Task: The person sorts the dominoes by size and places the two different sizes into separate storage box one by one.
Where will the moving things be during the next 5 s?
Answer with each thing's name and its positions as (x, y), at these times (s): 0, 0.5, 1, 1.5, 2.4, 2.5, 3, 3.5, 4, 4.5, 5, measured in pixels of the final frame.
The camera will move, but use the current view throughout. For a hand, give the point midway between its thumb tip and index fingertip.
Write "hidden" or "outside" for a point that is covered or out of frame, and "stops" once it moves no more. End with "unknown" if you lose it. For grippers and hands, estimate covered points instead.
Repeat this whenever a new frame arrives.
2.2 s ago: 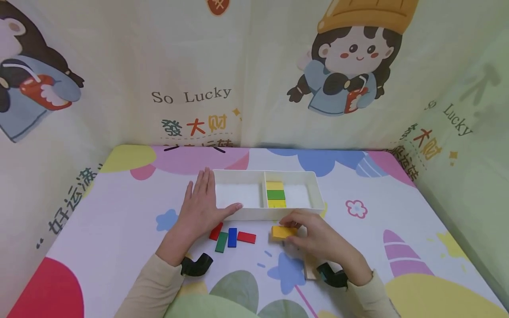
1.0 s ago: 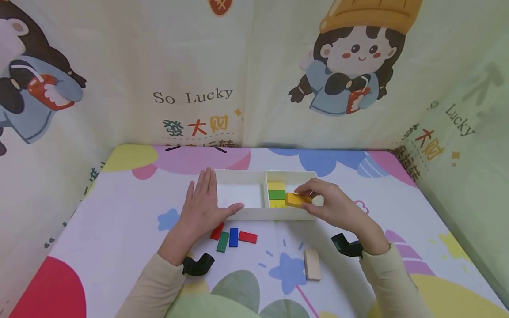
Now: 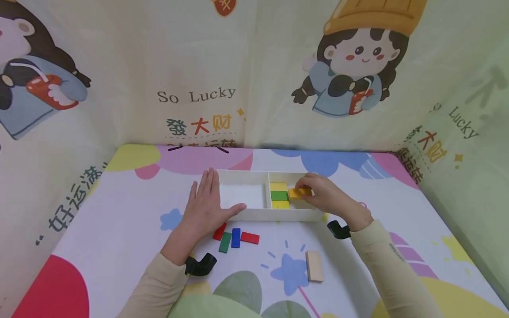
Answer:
large natural wood domino: (315, 266) (315, 266) (315, 266) (315, 266) (315, 266) (315, 266) (315, 266) (315, 266) (316, 268) (316, 268) (308, 257)
right hand: (299, 196) (297, 194) (294, 194) (299, 195) (311, 215) (312, 218) (313, 236) (315, 251) (311, 270) (307, 275) (302, 262)

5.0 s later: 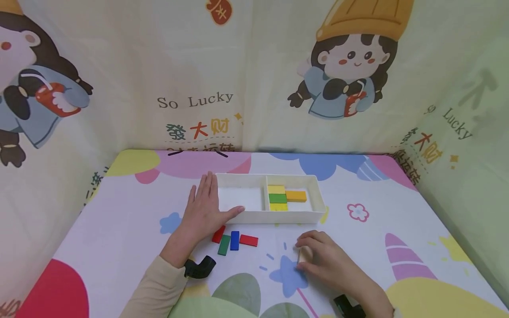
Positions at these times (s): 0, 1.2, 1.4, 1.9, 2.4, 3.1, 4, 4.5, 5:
large natural wood domino: (305, 256) (298, 252) (298, 251) (301, 242) (306, 225) (304, 202) (300, 201) stops
right hand: (298, 261) (300, 257) (300, 256) (303, 249) (308, 230) (306, 206) (299, 202) (297, 203) (294, 205)

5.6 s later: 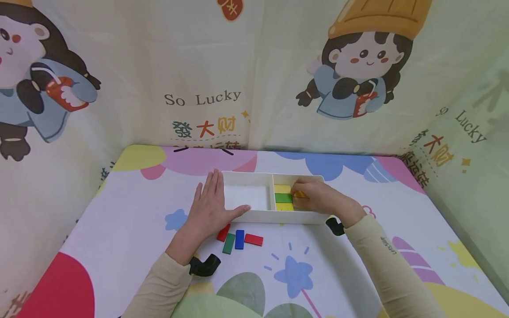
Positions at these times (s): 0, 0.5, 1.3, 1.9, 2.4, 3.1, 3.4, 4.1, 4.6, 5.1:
small red domino: (224, 232) (224, 232) (224, 232) (224, 232) (224, 232) (224, 232) (221, 227) (218, 226) (212, 224) (207, 223)
right hand: (293, 203) (294, 200) (311, 193) (311, 189) (315, 189) stops

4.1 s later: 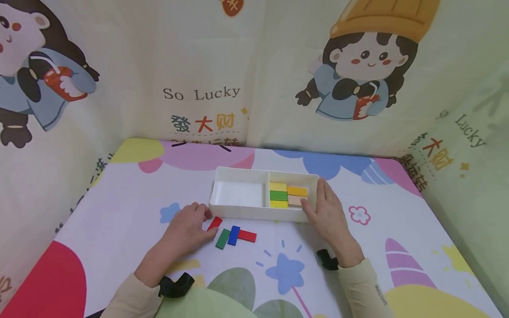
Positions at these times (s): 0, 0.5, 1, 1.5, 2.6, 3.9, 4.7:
small red domino: (214, 225) (208, 223) (204, 222) (204, 224) (233, 205) (251, 187) (257, 189)
left hand: (210, 227) (211, 228) (207, 225) (206, 227) (234, 208) (253, 190) (259, 190)

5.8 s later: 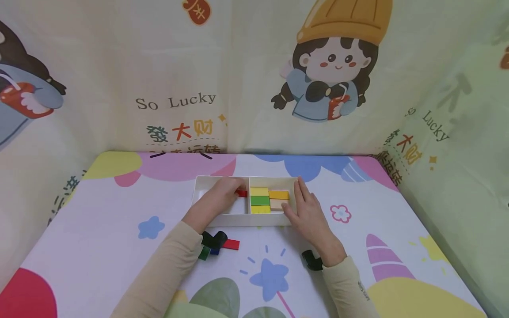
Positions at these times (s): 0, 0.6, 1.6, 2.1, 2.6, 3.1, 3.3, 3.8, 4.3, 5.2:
left hand: (243, 194) (247, 195) (232, 202) (227, 216) (232, 237) (231, 247) (229, 249) (231, 248) (234, 247) (235, 244)

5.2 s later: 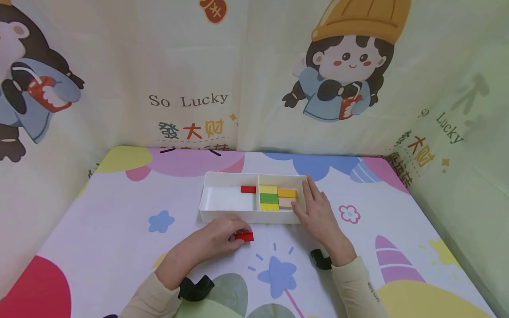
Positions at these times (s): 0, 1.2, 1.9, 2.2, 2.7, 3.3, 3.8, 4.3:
small red domino: (244, 236) (243, 231) (241, 203) (241, 200) (243, 198) (247, 195) stops
left hand: (246, 243) (244, 236) (243, 206) (243, 203) (246, 201) (250, 198) (253, 194) (254, 194)

